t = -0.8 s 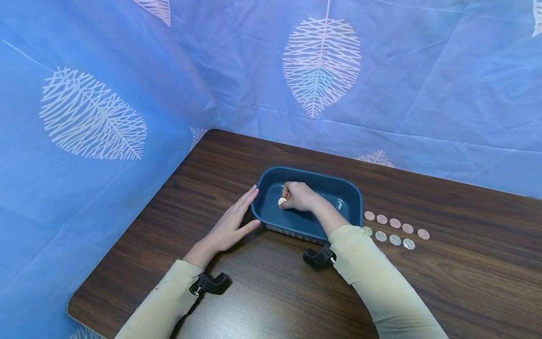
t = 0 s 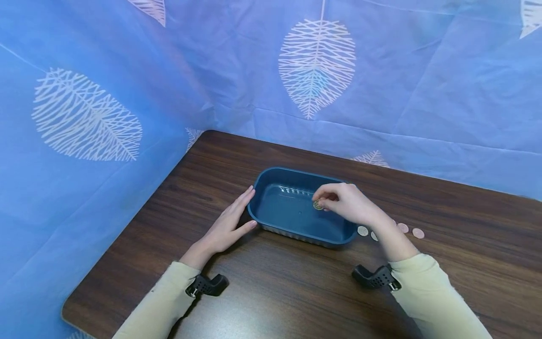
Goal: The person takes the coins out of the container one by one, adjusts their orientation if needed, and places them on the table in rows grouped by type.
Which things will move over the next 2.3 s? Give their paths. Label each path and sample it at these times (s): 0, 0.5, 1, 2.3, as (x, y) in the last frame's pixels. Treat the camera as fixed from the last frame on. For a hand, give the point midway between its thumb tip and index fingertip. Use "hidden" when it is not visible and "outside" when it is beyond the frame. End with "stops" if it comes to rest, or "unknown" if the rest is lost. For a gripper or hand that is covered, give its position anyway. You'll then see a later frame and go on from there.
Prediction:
gold coin: (318, 204) (366, 212) (398, 222) (417, 247)
right hand: (322, 202) (373, 208) (407, 218) (420, 247)

